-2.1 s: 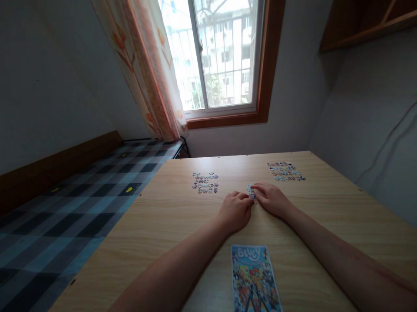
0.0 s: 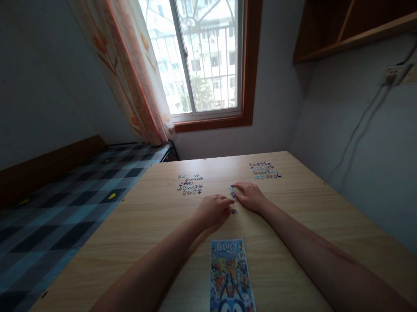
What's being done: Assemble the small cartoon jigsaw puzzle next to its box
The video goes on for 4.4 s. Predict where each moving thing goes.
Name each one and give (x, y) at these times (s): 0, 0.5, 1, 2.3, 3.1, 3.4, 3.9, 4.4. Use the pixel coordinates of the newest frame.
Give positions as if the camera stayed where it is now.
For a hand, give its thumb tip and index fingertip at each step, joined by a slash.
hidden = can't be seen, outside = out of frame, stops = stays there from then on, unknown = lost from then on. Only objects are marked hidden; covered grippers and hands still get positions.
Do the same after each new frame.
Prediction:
small jigsaw piece: (234, 211) (235, 210) (234, 203) stops
left hand: (228, 208)/(235, 206) (232, 208)/(234, 210) (233, 202)/(234, 202) (229, 201)/(233, 198) (223, 200)/(230, 202) (222, 200)/(230, 201) (224, 202)/(230, 201) (226, 203)/(230, 203)

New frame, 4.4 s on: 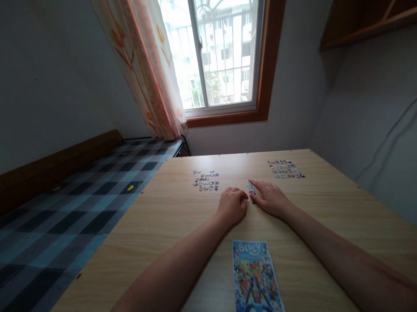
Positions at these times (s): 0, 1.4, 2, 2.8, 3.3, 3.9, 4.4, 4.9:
small jigsaw piece: (197, 184) hidden hidden (199, 180) (217, 174) (238, 190) (257, 205) (257, 203)
left hand: (244, 200)/(248, 200) (201, 175)/(202, 175) (201, 183)/(199, 183) (200, 182)/(199, 181) (218, 175)/(218, 175) (254, 205)/(261, 205) (251, 203)/(253, 201) (254, 204)/(255, 205)
right hand: (252, 194)/(248, 182) (252, 193)/(248, 183) (253, 192)/(249, 180) (252, 191)/(249, 179) (256, 187)/(250, 177) (257, 183)/(252, 177) (254, 190)/(250, 177) (254, 193)/(250, 179)

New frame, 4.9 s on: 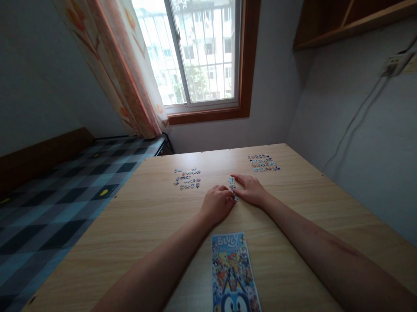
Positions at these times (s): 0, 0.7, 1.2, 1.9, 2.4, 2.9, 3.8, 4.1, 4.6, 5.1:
small jigsaw piece: (197, 180) (197, 180) (197, 180) (197, 180) (197, 180) (197, 180) (197, 180) (197, 180) (207, 186) (217, 192)
left hand: (234, 200)/(235, 201) (230, 196)/(229, 196) (232, 196)/(231, 195) (228, 196)/(230, 197) (227, 198)/(230, 197) (227, 198)/(230, 197) (227, 198)/(230, 197) (226, 198)/(224, 194) (215, 189)/(216, 183) (215, 191)/(220, 185)
right hand: (234, 190)/(230, 176) (235, 189)/(231, 176) (236, 189)/(232, 176) (235, 189)/(231, 178) (241, 175)/(239, 184) (242, 178)/(249, 192) (240, 177)/(243, 190) stops

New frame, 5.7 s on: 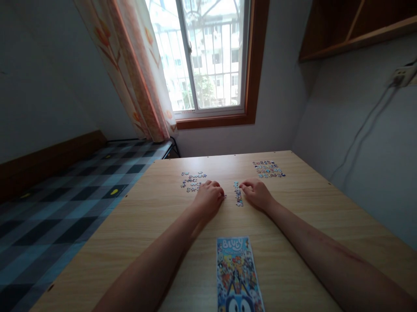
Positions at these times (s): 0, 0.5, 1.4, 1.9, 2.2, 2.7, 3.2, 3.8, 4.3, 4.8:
small jigsaw piece: (225, 197) (230, 200) (241, 208) stops
left hand: (223, 196)/(224, 197) (225, 199)/(226, 199) (240, 207)/(242, 205) (241, 207)/(243, 206) (243, 208)/(244, 209) (231, 197)/(234, 194) (235, 199)/(236, 192) (235, 199)/(236, 193) (234, 202)/(233, 191) (234, 203)/(232, 190)
right hand: (242, 185)/(239, 189) (241, 189)/(236, 185) (242, 189)/(236, 184) (239, 193)/(236, 189) (239, 193)/(236, 190) (240, 190)/(237, 182) (238, 194)/(238, 182) (238, 193)/(239, 180) (238, 192)/(237, 181) (238, 194)/(237, 184)

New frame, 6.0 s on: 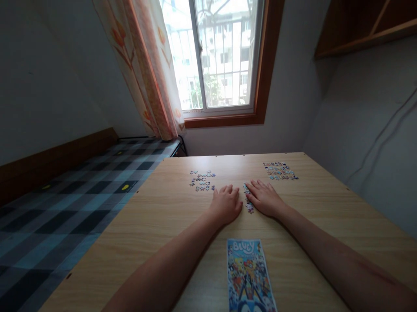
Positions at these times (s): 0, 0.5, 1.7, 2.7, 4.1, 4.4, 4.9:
small jigsaw piece: (212, 188) hidden (234, 203) (251, 212) stops
left hand: (242, 202)/(239, 190) (232, 195)/(232, 189) (230, 201)/(234, 203) (246, 210)/(252, 212) (253, 215)/(253, 216) (252, 215)/(253, 216) (251, 212)/(255, 212)

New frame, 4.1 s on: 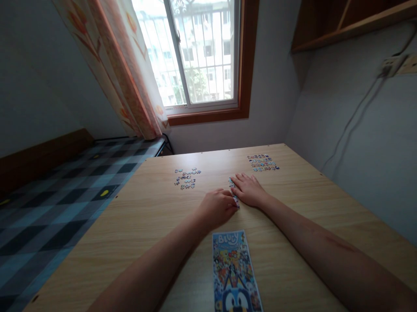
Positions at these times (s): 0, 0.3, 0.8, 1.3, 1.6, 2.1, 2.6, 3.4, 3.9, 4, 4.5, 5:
left hand: (237, 209)/(238, 209) (236, 209)/(238, 209) (235, 206)/(239, 206) (235, 208)/(237, 209) (233, 205)/(236, 207) (235, 202)/(233, 190) stops

